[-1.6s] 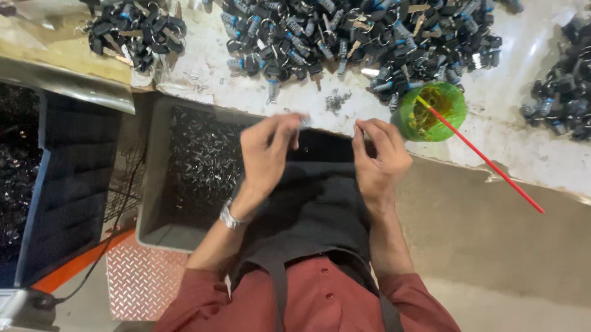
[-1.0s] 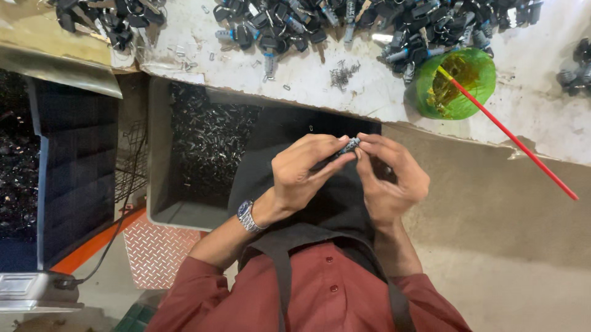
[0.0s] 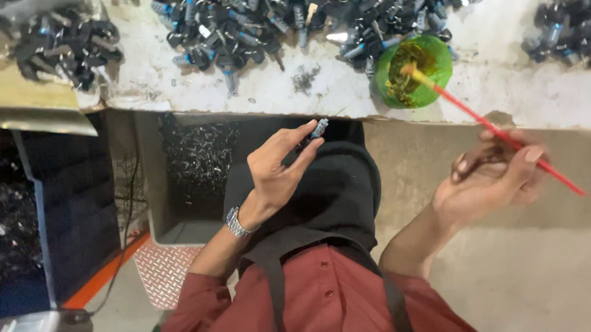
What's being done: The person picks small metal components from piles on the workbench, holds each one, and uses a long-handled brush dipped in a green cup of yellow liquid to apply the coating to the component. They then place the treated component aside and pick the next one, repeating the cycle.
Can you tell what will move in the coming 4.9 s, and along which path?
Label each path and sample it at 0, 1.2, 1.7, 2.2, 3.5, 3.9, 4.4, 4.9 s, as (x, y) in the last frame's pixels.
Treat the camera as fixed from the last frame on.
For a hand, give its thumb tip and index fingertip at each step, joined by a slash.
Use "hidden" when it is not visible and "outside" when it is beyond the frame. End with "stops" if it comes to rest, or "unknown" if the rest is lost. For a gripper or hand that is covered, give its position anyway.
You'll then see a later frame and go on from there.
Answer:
red long-handled brush: (495, 130) (463, 109) (483, 118) stops
lock cylinder with keys: (319, 129) (248, 143) hidden hidden hidden hidden hidden hidden
left hand: (320, 138)/(313, 117) (251, 149)/(239, 136) unknown
right hand: (536, 152)/(504, 139) (512, 149)/(486, 132) (394, 215)/(366, 197) outside (345, 156)/(347, 140) (317, 132)/(330, 94) (332, 102)/(334, 94) (341, 106)/(339, 97)

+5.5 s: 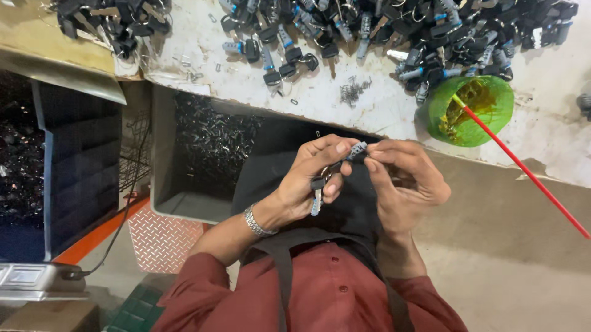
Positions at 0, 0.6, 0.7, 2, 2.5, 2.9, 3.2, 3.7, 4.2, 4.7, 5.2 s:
red long-handled brush: (521, 166) (521, 166) (521, 166) (475, 186) (451, 194) (483, 192) (504, 169) (513, 165) stops
lock cylinder with keys: (356, 151) (370, 164) (371, 168) (383, 149) (377, 146) (380, 149) (368, 148) (269, 124) hidden hidden hidden
lock cylinder with keys: (316, 203) (323, 209) (322, 208) hidden hidden hidden hidden (318, 162) (274, 163) (296, 147) (317, 144)
left hand: (339, 145)/(354, 147) (356, 166)/(363, 163) (359, 170)/(365, 166) (376, 162)/(384, 135) (372, 162)/(378, 133) (375, 163)/(381, 134) (360, 164)/(364, 139) (271, 136)/(285, 127) (266, 170)/(260, 162) (299, 157)/(285, 138) (314, 153)/(312, 130)
right hand: (371, 156)/(380, 152) (377, 171)/(390, 165) (378, 174)/(392, 166) (499, 206)/(490, 192) (473, 214)/(467, 199) (504, 213)/(495, 196) (500, 180)/(489, 170) (328, 172)/(332, 160) (284, 164)/(290, 149) (317, 141)/(325, 108) (342, 138)/(348, 132)

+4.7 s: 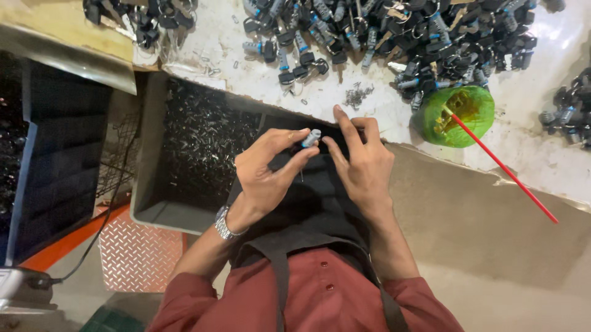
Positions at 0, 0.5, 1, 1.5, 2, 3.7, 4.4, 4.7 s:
red long-handled brush: (500, 163) (500, 163) (500, 163) (500, 163) (465, 180) (554, 204) stops
lock cylinder with keys: (311, 139) (332, 137) (366, 160) (371, 158) (386, 150) hidden hidden hidden
gray-green cloth rag: hidden hidden hidden hidden hidden outside (386, 132) (345, 148)
left hand: (312, 150)/(302, 129) (327, 145)/(328, 123) (367, 171)/(370, 149) (367, 169)/(376, 147) (381, 162)/(380, 142) outside (325, 164)/(316, 118) (297, 159)/(314, 135)
right hand: (325, 140)/(337, 107) (349, 136)/(356, 130) (376, 159)/(383, 157) (469, 168)/(466, 162) (501, 201)/(479, 188) (387, 151)/(388, 137) (363, 150)/(390, 123) (327, 156)/(335, 135)

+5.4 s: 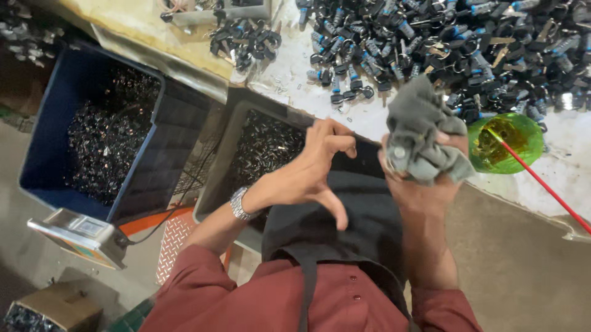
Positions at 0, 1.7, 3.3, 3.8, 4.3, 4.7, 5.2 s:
gray-green cloth rag: (423, 134) (367, 123) outside stops
dark gray cloth rag: hidden hidden outside (494, 224) (417, 195) (408, 182) (441, 157)
left hand: (345, 228)/(352, 146) (359, 169)/(339, 99) (319, 77)/(321, 75) (401, 231)/(471, 211) (346, 231)/(403, 221) (383, 276)/(419, 204) (362, 238)/(365, 184)
right hand: (440, 147)/(422, 129) (379, 138)/(398, 103) unknown

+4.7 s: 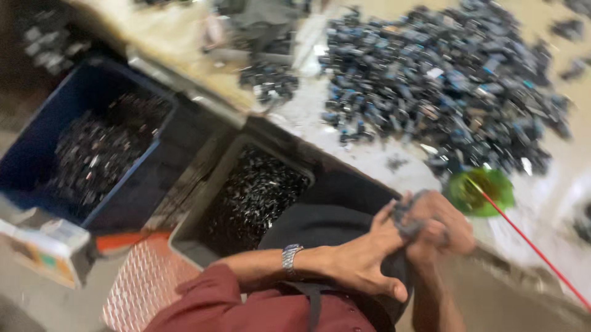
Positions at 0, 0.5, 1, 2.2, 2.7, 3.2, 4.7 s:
dark gray cloth rag: (409, 217) (437, 198) (338, 181) hidden hidden hidden hidden
left hand: (390, 298)/(419, 237) (375, 258)/(383, 207) (315, 170)/(337, 158) (344, 165)/(347, 166) (365, 155)/(369, 141) (365, 152)/(365, 139) (374, 193)/(383, 180)
right hand: (432, 221)/(415, 217) (474, 257)/(429, 209) (339, 276)/(340, 207) unknown

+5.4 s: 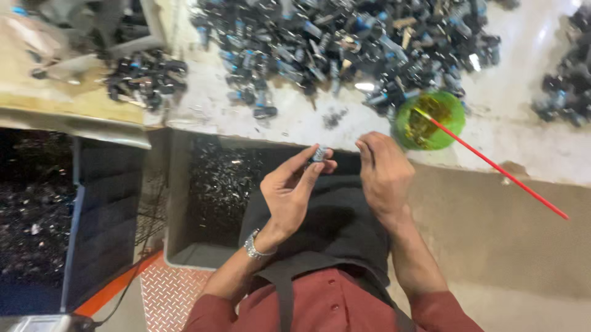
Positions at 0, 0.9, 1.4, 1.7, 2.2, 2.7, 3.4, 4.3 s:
red long-handled brush: (491, 163) (491, 163) (491, 163) (493, 174) (445, 185) (472, 159) (495, 168) (495, 168)
lock cylinder with keys: (319, 155) (346, 167) (357, 178) (347, 161) (352, 162) (261, 157) hidden hidden
lock cylinder with keys: (264, 107) (264, 107) (264, 107) (264, 107) (264, 107) (264, 107) (270, 115) (350, 176)
left hand: (318, 167)/(317, 145) (342, 177)/(340, 161) (347, 186)/(350, 172) (340, 172)/(344, 152) (346, 175)/(341, 156) (266, 164)/(256, 149) (270, 127)/(266, 111) (350, 190)/(349, 176)
right hand: (359, 142)/(365, 138) (356, 168)/(362, 160) (366, 178)/(374, 176) (508, 177)/(491, 169) (479, 194)/(459, 190) (477, 163)/(468, 161) (342, 166)/(346, 142) (364, 181)/(367, 175)

